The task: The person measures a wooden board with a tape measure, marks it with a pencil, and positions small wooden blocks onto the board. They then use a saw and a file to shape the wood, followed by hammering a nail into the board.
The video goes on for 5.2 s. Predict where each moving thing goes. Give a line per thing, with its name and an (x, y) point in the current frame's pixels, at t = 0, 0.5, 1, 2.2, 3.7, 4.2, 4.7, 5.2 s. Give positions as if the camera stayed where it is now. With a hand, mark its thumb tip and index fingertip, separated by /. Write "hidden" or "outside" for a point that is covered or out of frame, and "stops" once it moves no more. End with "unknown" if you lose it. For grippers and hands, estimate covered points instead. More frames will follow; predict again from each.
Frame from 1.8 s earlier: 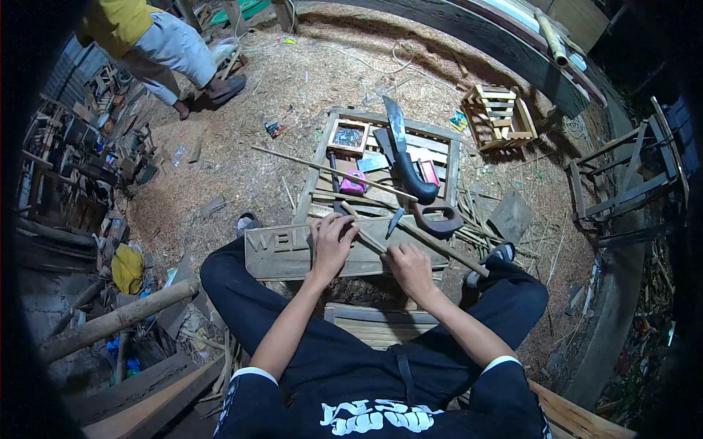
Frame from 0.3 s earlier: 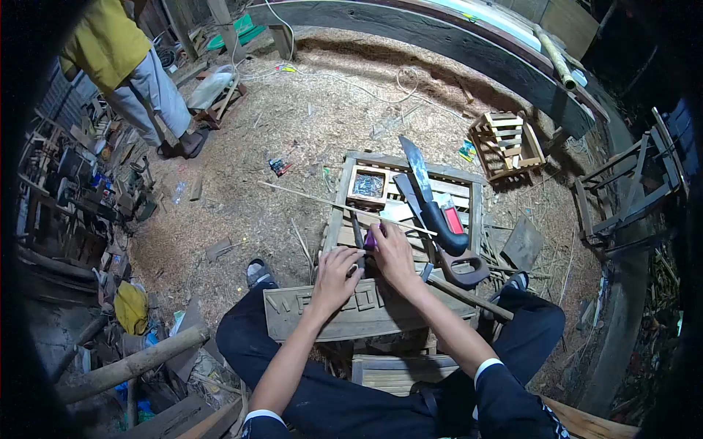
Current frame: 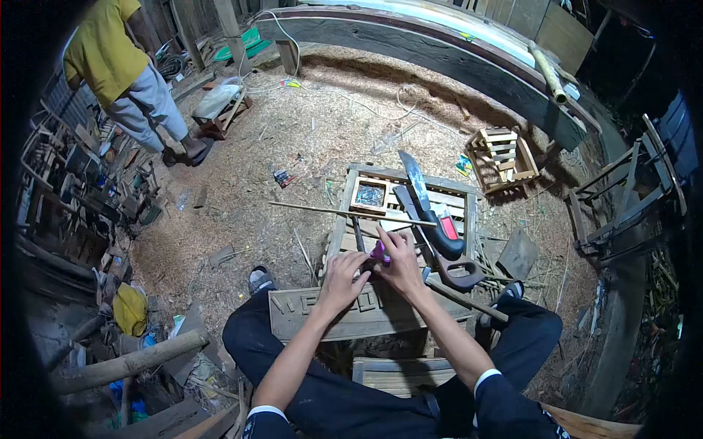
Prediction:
pink and teal tape measure: (380, 254) (398, 288) (402, 294) (381, 282) (404, 319) (400, 317) (400, 318) (419, 310)
left hand: (368, 272)/(368, 254) (381, 302)/(385, 286) (390, 307)/(389, 292) (377, 289)/(376, 271) (377, 305)/(387, 285) (377, 303)/(387, 285) (378, 304)/(387, 284) (382, 302)/(387, 277)
right hand: (381, 263)/(379, 222) (399, 294)/(399, 264) (401, 301)/(411, 268) (386, 290)/(382, 266) (400, 319)/(406, 303) (395, 318)/(401, 299) (396, 318)/(402, 298) (412, 306)/(424, 288)

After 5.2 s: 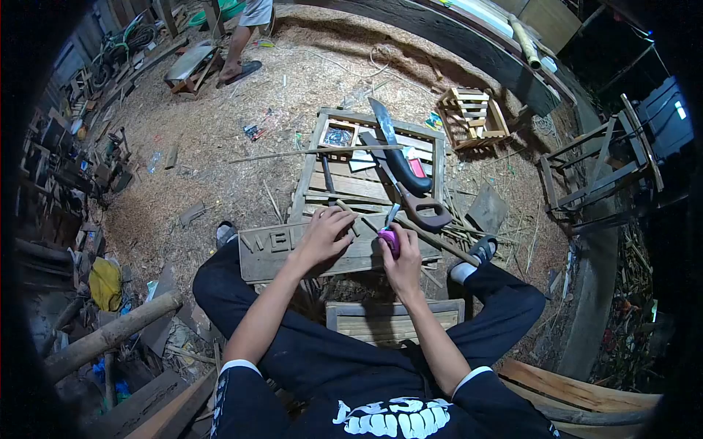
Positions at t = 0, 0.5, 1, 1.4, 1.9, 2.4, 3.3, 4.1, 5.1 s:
pink and teal tape measure: (389, 241) (388, 242) (385, 252) (369, 225) (370, 224) (371, 223) (382, 233) (398, 241) (396, 245)
left hand: (352, 236)/(356, 211) (365, 222)/(364, 215) (359, 224)/(357, 215) (351, 225)/(349, 209) (357, 238)/(356, 213) (356, 233)/(361, 212) (363, 234)/(363, 217) (365, 233)/(369, 222) (368, 231)/(370, 224)
right hand: (382, 238)/(393, 220) (386, 242)/(395, 222) (380, 254)/(388, 235) (366, 226)/(371, 207) (365, 227)/(368, 207) (365, 231)/(366, 211) (383, 240)/(377, 221) (395, 247)/(392, 230) (391, 250)/(390, 233)

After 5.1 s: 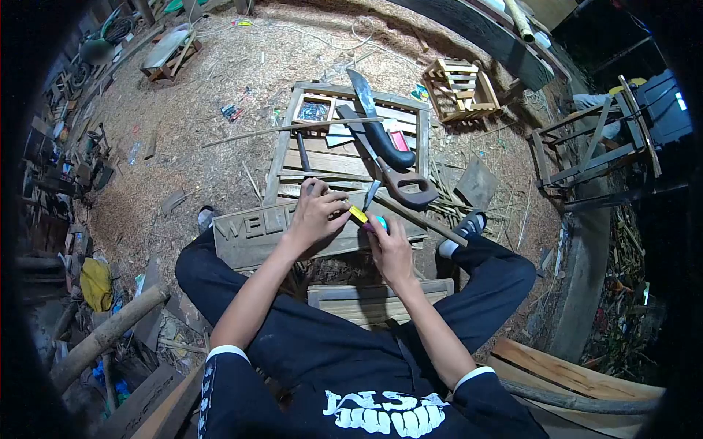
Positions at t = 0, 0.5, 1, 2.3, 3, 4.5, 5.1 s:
left hand: (346, 211)/(348, 203) (348, 212)/(349, 204) (348, 211)/(349, 204) (348, 210)/(341, 185) (349, 211)/(346, 197) (350, 221)/(347, 208) (346, 229)/(350, 219)
right hand: (371, 231)/(369, 212) (371, 229)/(370, 212) (372, 232)/(369, 209) (367, 235)/(370, 212) (367, 230)/(372, 210) (376, 238)/(380, 217) (382, 232)/(388, 210)

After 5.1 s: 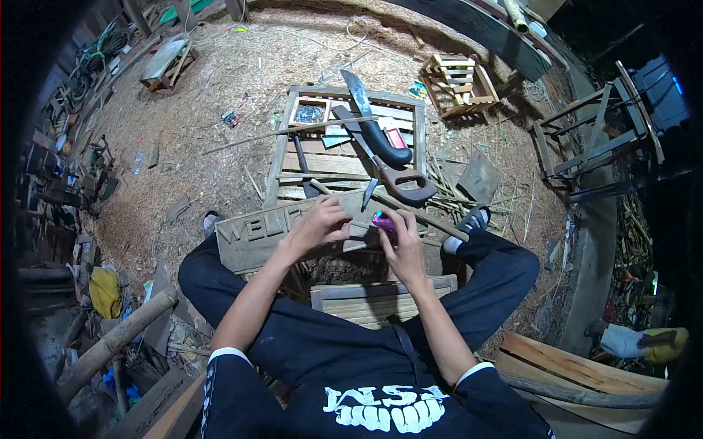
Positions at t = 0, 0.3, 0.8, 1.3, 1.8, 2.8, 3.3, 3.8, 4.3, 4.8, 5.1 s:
pink and teal tape measure: (383, 222) (372, 210) (345, 175) (338, 178) stops
thin flat bamboo strip: (362, 225) (344, 212) (293, 184) (336, 184) (353, 232) (375, 235) stops
left hand: (345, 228)/(348, 218) (317, 221)/(317, 207) (262, 209)/(257, 203) (289, 205)/(287, 197) (346, 236)/(344, 223) (345, 233)/(342, 225) (349, 233)/(346, 225) (345, 239)/(351, 228) (344, 242)/(351, 230) (344, 243)/(347, 232) (342, 239)/(345, 229)
right hand: (380, 230)/(385, 207) (367, 215)/(369, 192) (336, 180)/(330, 157) (335, 200)/(328, 176) (352, 234)/(354, 225) (353, 231)/(354, 223) (356, 230)/(356, 222) (356, 234)/(356, 224) (355, 236)/(358, 229) (355, 232)/(356, 229) (353, 231)/(353, 226)

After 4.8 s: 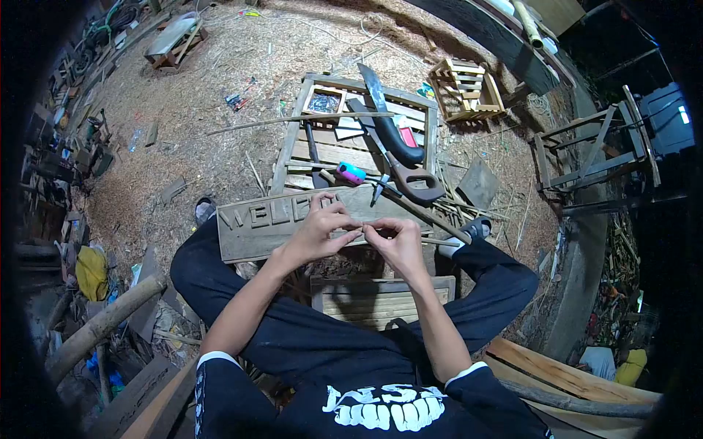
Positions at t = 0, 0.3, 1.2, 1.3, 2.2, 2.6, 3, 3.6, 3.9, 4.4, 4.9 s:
thin flat bamboo strip: (388, 233) (387, 232) (391, 238) (392, 239) (374, 224) (365, 240) (339, 208) (345, 227) (326, 234) (314, 230) (293, 216)
thick bamboo stick: (405, 204) (405, 204) (405, 204) (405, 204) (405, 204) (405, 204) (405, 204) (378, 192) (386, 194) (384, 196) (379, 200)
left hand: (356, 236)/(360, 225) (353, 233)/(358, 222) (351, 236)/(362, 228) (353, 236)/(361, 227) (359, 210)/(352, 188) (362, 210)/(359, 205) (354, 201)/(353, 194) (350, 225)/(350, 215) (358, 235)/(359, 213) (336, 238)/(359, 223) (314, 227)/(344, 221)
right hand: (367, 227)/(367, 223) (365, 226)/(365, 220) (368, 233)/(368, 228) (367, 232)/(367, 228) (370, 218)/(368, 207) (366, 214)/(365, 202) (405, 219)/(412, 199) (386, 200)/(391, 184) (386, 244)/(399, 195) (394, 243)/(387, 209) (375, 250)/(373, 217)

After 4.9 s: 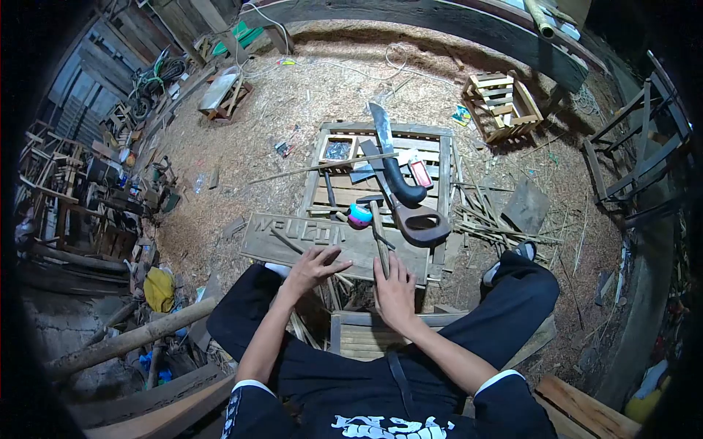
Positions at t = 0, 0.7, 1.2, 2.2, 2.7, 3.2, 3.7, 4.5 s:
thin flat bamboo strip: (308, 255) (322, 271) (355, 268) (367, 251) (394, 243) (398, 253) (402, 255) (411, 251)
wooden sign board with raised letters: (330, 249) (329, 245) (333, 244) (341, 246) (363, 242) (368, 251) (374, 245) (386, 249)
hand saw with brown handle: (397, 204) (397, 204) (398, 207) (426, 210) (452, 205) (464, 207) (463, 212) (474, 239)
thick bamboo stick: (381, 239) (378, 228) (407, 211) stops
left hand: (329, 264)/(352, 259) (346, 287)/(357, 260) (389, 282)/(394, 253) (389, 288)/(413, 235) (417, 281)/(444, 232) (416, 293)/(448, 248) (431, 261)/(431, 241) (437, 259)/(440, 252)
right hand: (383, 286)/(379, 255) (376, 255)/(382, 231) (402, 233)/(413, 210) (435, 246)/(437, 224) (456, 246)/(461, 225) (463, 247)/(470, 227) (461, 248)/(469, 230) (469, 274)/(480, 256)

